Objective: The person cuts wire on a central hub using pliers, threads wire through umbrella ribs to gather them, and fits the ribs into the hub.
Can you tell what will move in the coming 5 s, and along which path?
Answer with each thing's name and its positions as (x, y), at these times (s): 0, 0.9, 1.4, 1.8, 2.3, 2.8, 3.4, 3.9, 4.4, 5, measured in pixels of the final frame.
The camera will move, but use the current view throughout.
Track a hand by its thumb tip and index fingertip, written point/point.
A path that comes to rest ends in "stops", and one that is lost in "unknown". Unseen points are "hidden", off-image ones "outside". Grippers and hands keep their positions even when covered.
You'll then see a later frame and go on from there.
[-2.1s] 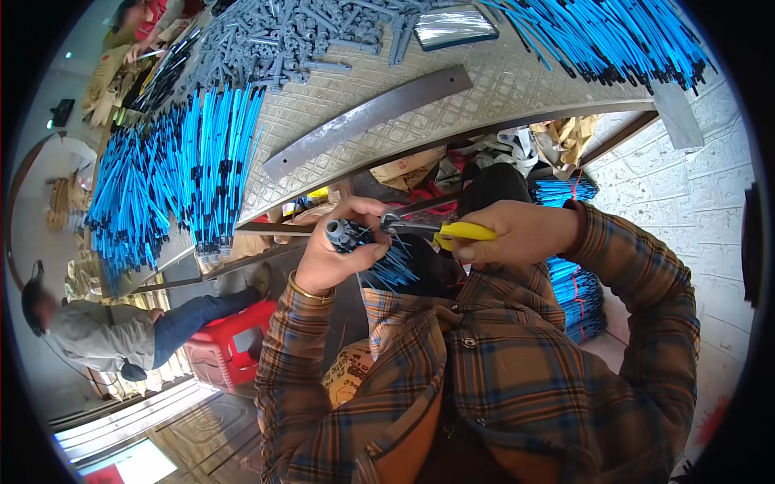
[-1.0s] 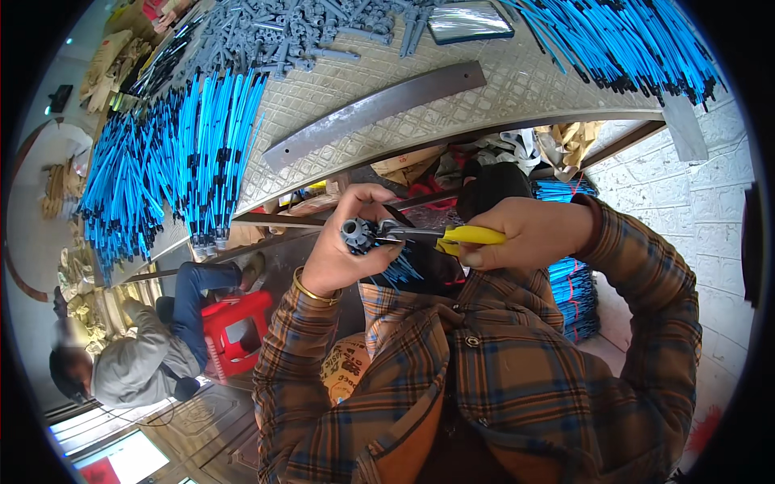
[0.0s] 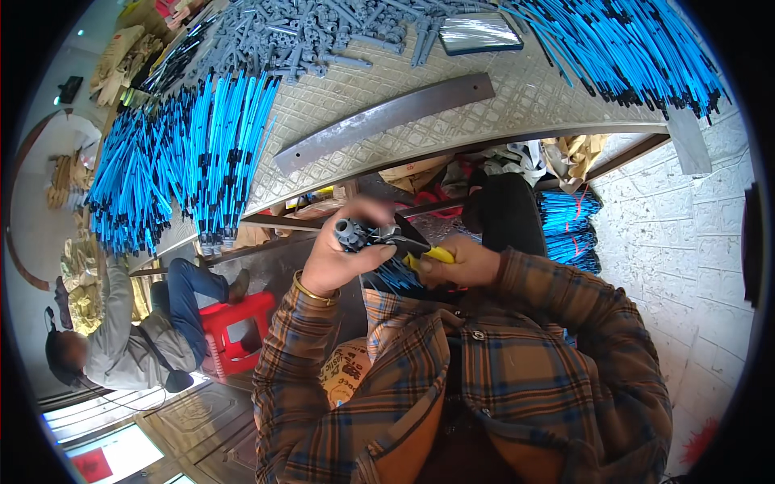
yellow-handled pliers: (418, 250) (438, 259) (458, 275) (462, 256) (454, 267) (445, 235) (449, 226) (449, 279) (469, 250) (458, 265)
blue umbrella rib assembly: (375, 254) (385, 259) (388, 266) (383, 254) (382, 253) (378, 245) (383, 244) (386, 258) (394, 260) (387, 261)
left hand: (390, 252)/(384, 213) (404, 253)/(395, 233) (412, 257)/(407, 232) (408, 263)/(409, 231) (402, 270)/(407, 231) (396, 250)/(395, 211) (405, 261)/(406, 214) (401, 285)/(415, 233) (417, 275)/(425, 239) (409, 270)/(413, 247)
right hand: (420, 268)/(425, 281) (436, 272)/(436, 279) (484, 280)/(450, 295) (479, 285)/(451, 253) (487, 293)/(453, 302) (481, 284)/(460, 253) (476, 274)/(455, 221) (471, 285)/(470, 311) (487, 253)/(493, 272) (464, 282)/(461, 286)

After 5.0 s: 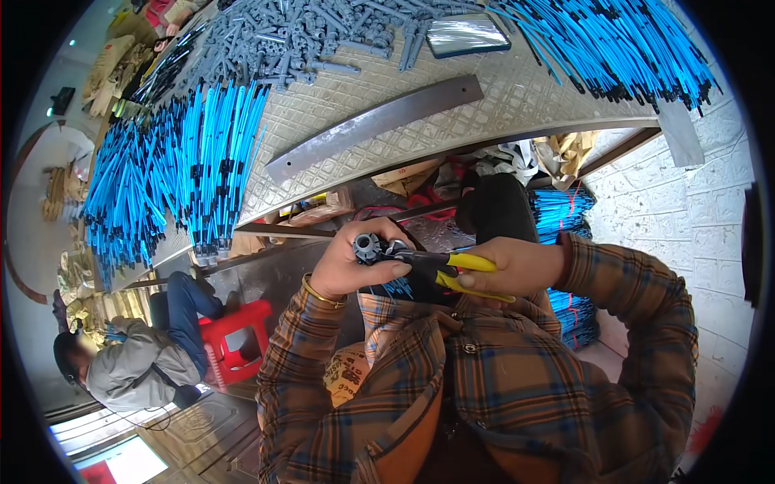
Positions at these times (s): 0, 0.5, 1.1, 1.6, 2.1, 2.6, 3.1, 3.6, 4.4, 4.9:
yellow-handled pliers: (451, 267) (435, 233) (429, 233) (538, 95) stops
blue umbrella rib assembly: (380, 266) (382, 254) (379, 254) (292, 276) (407, 256) (399, 304) (382, 319) (383, 323) (395, 306) (402, 299)
left hand: (403, 274)/(406, 251) (403, 248)/(396, 230) (393, 252)/(386, 208) (164, 249)/(175, 209) (283, 216)/(315, 196) (357, 297)/(380, 298) (352, 307)/(374, 319) (362, 308)/(383, 319) (374, 283)/(381, 298) (316, 59)/(309, 62)
right hand: (458, 284)/(455, 288) (455, 259)/(465, 240) (449, 268)/(462, 243) (552, 125)/(556, 101) (391, 287)/(355, 224) (431, 327)/(393, 292) (430, 331)/(386, 283) (411, 338)/(392, 323) (408, 321)/(390, 307) (418, 306)/(407, 303)

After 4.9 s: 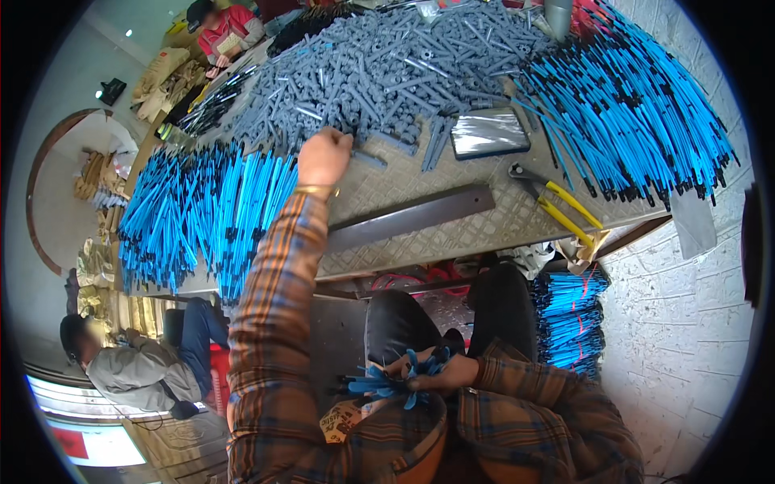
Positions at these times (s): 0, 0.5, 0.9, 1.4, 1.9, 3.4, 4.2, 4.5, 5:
blue umbrella rib assembly: (397, 378) (409, 380) (392, 390) (389, 397) (392, 391) (390, 394) (398, 408) stops
gray plastic umbrella hub: (344, 136) (354, 212) (383, 366) (387, 388) (389, 384) (384, 390) (390, 399) (391, 400) (395, 410)
left hand: (352, 142)/(345, 142) (351, 228)/(352, 198) (378, 370)/(387, 353) (380, 388)/(390, 379) (380, 386)/(388, 377) (367, 403)/(381, 379) (388, 411)/(386, 391) (392, 413)/(388, 391) (383, 425)/(386, 400)
right hand: (410, 386)/(402, 381) (421, 393)/(414, 383) (409, 398)/(399, 390) (403, 403)/(393, 392) (405, 402)/(395, 388) (401, 402)/(388, 381) (401, 408)/(394, 395) (407, 391)/(398, 385) (405, 403)/(394, 398)

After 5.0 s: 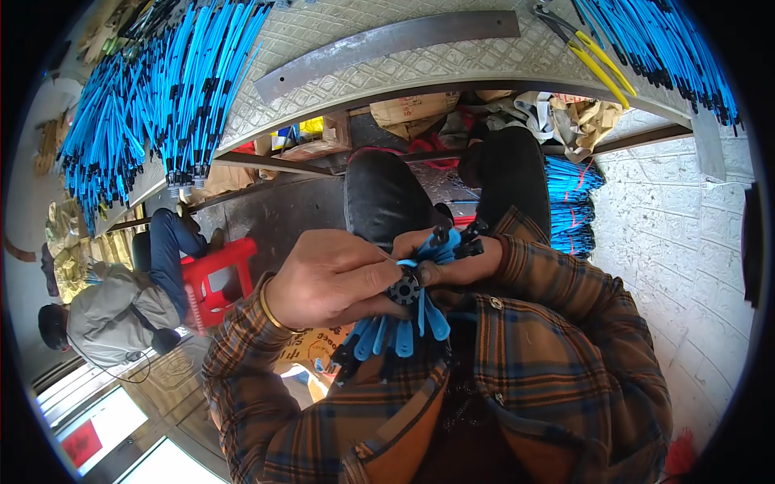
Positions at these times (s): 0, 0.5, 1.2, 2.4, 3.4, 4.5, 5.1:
yellow-handled pliers: (581, 50) (581, 50) (581, 50) (581, 50) (581, 50) (585, 44) (459, 177)
blue umbrella rib assembly: (409, 296) (410, 306) (355, 173) (389, 197) (391, 199) (381, 183) (385, 193)
gray plastic umbrella hub: (406, 289) (412, 305) (357, 177) (387, 198) (385, 209) (370, 197) (376, 202)
left hand: (390, 315)/(394, 274) (389, 317)/(386, 238) (377, 216)/(328, 170) (404, 214)/(402, 178) (402, 218)/(395, 195) (402, 209)/(394, 199) (419, 231)/(410, 182)
right hand: (419, 278)/(399, 274) (420, 302)/(394, 280) (367, 190)/(367, 157) (406, 282)/(398, 197) (434, 215)/(405, 187) (588, 76)/(599, 73) (508, 181)/(486, 157)

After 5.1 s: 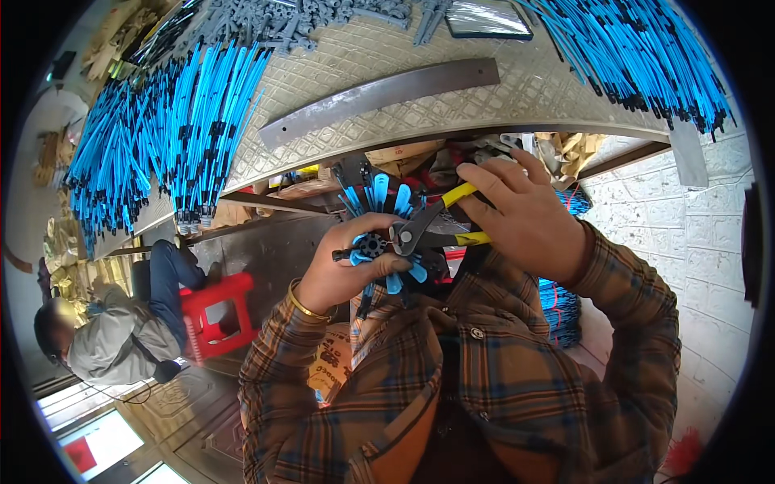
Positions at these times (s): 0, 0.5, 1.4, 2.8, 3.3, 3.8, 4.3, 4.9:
yellow-handled pliers: (446, 221) (455, 266) (449, 272) (447, 243) (451, 263) (451, 266) (457, 261) (517, 209)
blue umbrella rib assembly: (380, 237) (380, 249) (376, 247) (379, 234) (384, 245) (384, 246) (386, 245) (350, 218)
left hand: (411, 271)/(403, 227) (399, 279)/(401, 237) (393, 279)/(399, 240) (396, 269)/(402, 229) (397, 274)/(409, 237) (397, 281)/(410, 244) (400, 280)/(409, 247) (367, 237)/(359, 198)
right hand: (490, 222)/(470, 201) (479, 274)/(467, 262) (481, 296)/(453, 268) (480, 284)/(450, 237) (476, 270)/(467, 280) (471, 276)/(466, 291) (475, 278)/(475, 282) (527, 230)/(535, 208)

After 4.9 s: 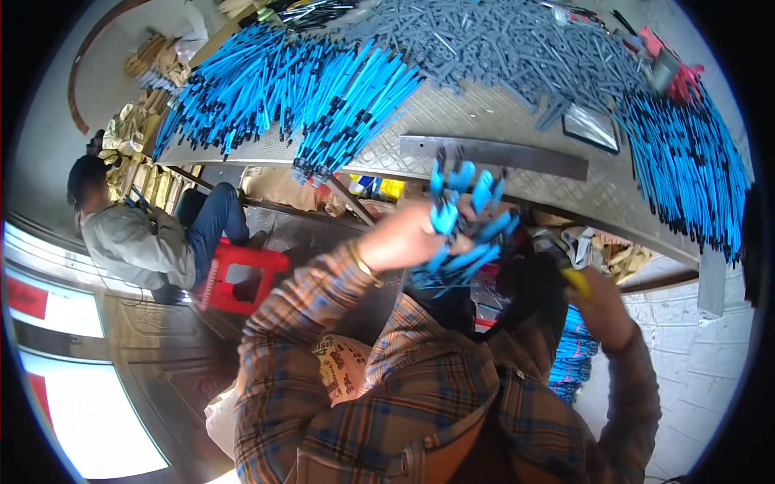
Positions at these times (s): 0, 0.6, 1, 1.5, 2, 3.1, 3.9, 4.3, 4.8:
yellow-handled pliers: (569, 276) (635, 205) stops
blue umbrella rib assembly: (463, 226) (370, 113) (405, 102) (414, 111) (418, 118) stops
small bunch of blue umbrella ribs: hidden hidden hidden (660, 155) (576, 145) (560, 226) (563, 172) (563, 203) (532, 206)
few blue ribs with black joints: hidden hidden hidden hidden hidden hidden (665, 187) (665, 187) (649, 171)
left hand: (464, 248)/(469, 218) (388, 69)/(378, 36) (426, 76)/(437, 50) (447, 92)/(465, 68) (538, 73)/(535, 68) (489, 174)/(535, 180) (540, 126)/(535, 118) (542, 163)/(554, 157) (533, 176)/(549, 164)
right hand: (570, 296)/(580, 282) (636, 234)/(645, 220) (665, 200)/(671, 197) (669, 182)/(672, 194) (599, 254)/(602, 244) (656, 170)/(659, 173) (597, 252)/(602, 233) (649, 246)/(659, 223) (667, 251)/(663, 246)

